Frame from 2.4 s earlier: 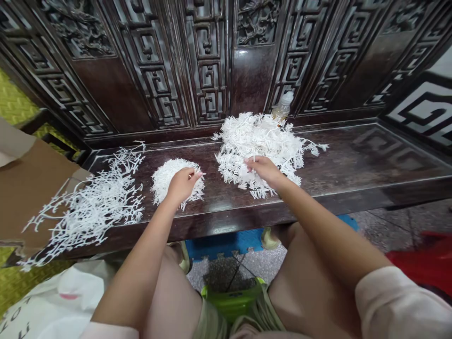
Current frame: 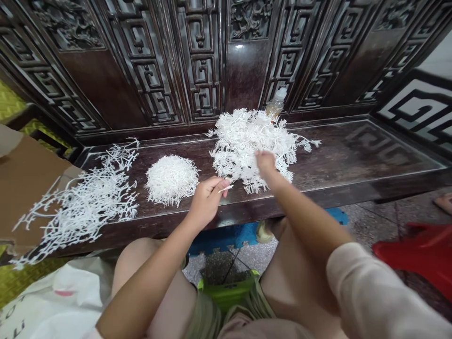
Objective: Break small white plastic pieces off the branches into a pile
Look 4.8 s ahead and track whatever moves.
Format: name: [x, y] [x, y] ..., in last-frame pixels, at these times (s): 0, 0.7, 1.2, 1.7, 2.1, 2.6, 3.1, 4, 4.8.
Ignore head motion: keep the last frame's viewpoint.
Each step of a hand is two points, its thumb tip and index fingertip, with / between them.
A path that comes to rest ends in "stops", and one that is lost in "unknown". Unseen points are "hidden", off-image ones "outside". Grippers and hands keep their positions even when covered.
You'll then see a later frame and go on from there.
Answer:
white plastic branch: [253, 169] [234, 176] [233, 176] [227, 182] [223, 184] [225, 178] [231, 170] [223, 180] [224, 179]
left hand: [219, 176]/[217, 192] [185, 164]/[185, 169] [180, 167]/[172, 161] [224, 183]/[222, 175] [220, 177]/[218, 180] [211, 174]/[211, 185] [200, 168]/[202, 180] [211, 173]/[207, 178] [211, 174]/[211, 182]
right hand: [249, 153]/[248, 154] [228, 165]/[229, 170] [226, 166]/[227, 170] [220, 170]/[219, 178] [217, 175]/[216, 178] [217, 174]/[219, 178] [235, 159]/[235, 163] [217, 173]/[220, 177] [215, 176]/[217, 180]

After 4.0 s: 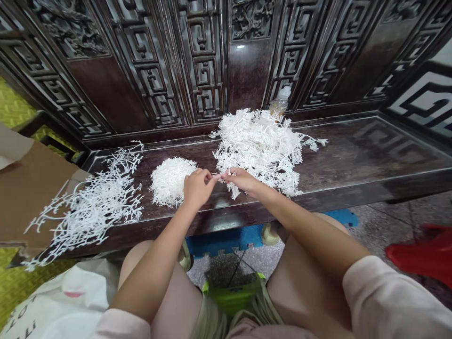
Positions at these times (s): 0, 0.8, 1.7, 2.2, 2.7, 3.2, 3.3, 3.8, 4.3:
white plastic branch: [228, 182] [229, 181] [237, 175] [228, 185] [231, 181] [229, 180] [230, 179] [227, 173] [226, 178]
left hand: [216, 175]/[212, 180] [215, 176]/[215, 184] [166, 174]/[168, 179] [183, 175]/[178, 172] [229, 179]/[222, 184] [220, 175]/[219, 184] [220, 176]/[220, 185] [186, 166]/[188, 174] [175, 172]/[172, 170]
right hand: [221, 175]/[225, 179] [219, 178]/[222, 182] [238, 166]/[242, 173] [222, 177]/[224, 182] [225, 174]/[225, 179] [226, 172]/[226, 176] [225, 172]/[224, 176] [237, 160]/[237, 168] [230, 163]/[228, 172]

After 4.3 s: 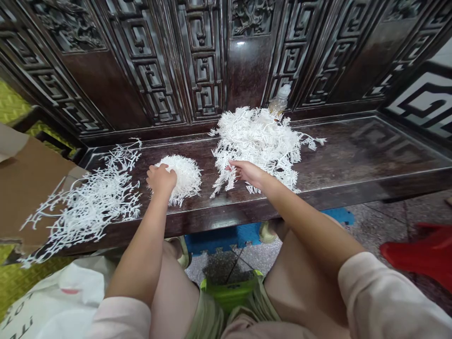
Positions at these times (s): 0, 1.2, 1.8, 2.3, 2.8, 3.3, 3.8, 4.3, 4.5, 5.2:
left hand: [173, 169]/[171, 168] [221, 179]/[219, 189] [214, 173]/[212, 184] [218, 174]/[216, 172] [223, 180]/[222, 178] [220, 178]/[217, 188] [221, 178]/[219, 187] [219, 176]/[218, 186] [219, 175]/[218, 185] [187, 166]/[187, 173]
right hand: [229, 161]/[226, 170] [222, 178]/[227, 176] [223, 177]/[229, 173] [224, 180]/[227, 176] [225, 178]/[228, 177] [223, 179]/[224, 179] [224, 173]/[222, 177] [224, 170]/[219, 171] [225, 169]/[220, 171] [235, 165]/[236, 167]

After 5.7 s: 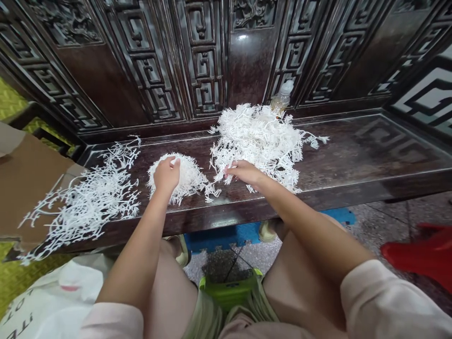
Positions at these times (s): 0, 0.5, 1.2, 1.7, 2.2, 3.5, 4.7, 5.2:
left hand: [181, 159]/[180, 160] [223, 184]/[221, 186] [223, 182]/[218, 193] [225, 183]/[222, 190] [223, 182]/[228, 188] [223, 181]/[220, 179] [217, 170]/[219, 176] [220, 171]/[220, 173]
right hand: [224, 172]/[225, 173] [222, 180]/[220, 182] [221, 184]/[228, 187] [224, 185]/[226, 188] [225, 183]/[227, 189] [223, 173]/[223, 176] stops

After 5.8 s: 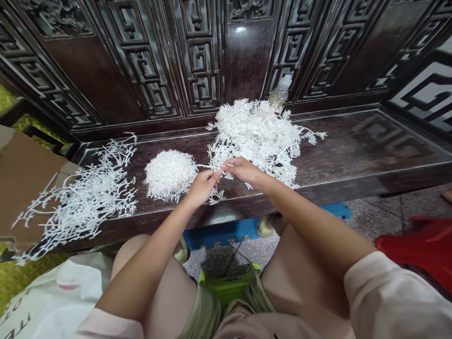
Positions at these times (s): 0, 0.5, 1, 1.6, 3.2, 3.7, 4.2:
white plastic branch: [218, 176] [242, 160] [223, 177] [219, 175] hidden [227, 180] [227, 178]
left hand: [222, 170]/[217, 183] [233, 178]/[227, 194] [177, 166]/[172, 169] [220, 174]/[216, 169] [207, 165]/[208, 181] [171, 160]/[171, 170] [195, 163]/[198, 166]
right hand: [220, 165]/[223, 173] [243, 146]/[242, 151] [222, 164]/[227, 172] [218, 166]/[221, 175] unknown

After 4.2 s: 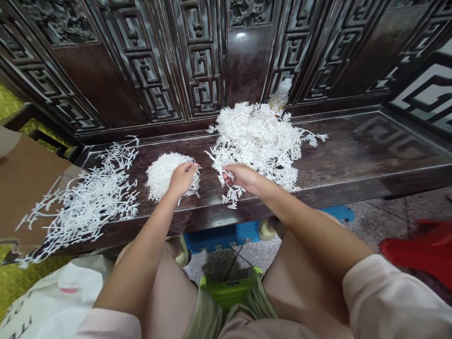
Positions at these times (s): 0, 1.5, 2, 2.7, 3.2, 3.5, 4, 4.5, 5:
white plastic branch: [227, 181] [226, 180] [226, 182] [227, 182] [236, 181] [241, 181] [237, 185] [234, 185] [233, 188]
left hand: [195, 165]/[199, 169] [220, 173]/[218, 185] [223, 174]/[221, 184] [225, 177]/[220, 189] [224, 177]/[217, 191] [174, 168]/[174, 169] [179, 164]/[175, 167] [207, 169]/[209, 176] [223, 179]/[222, 188]

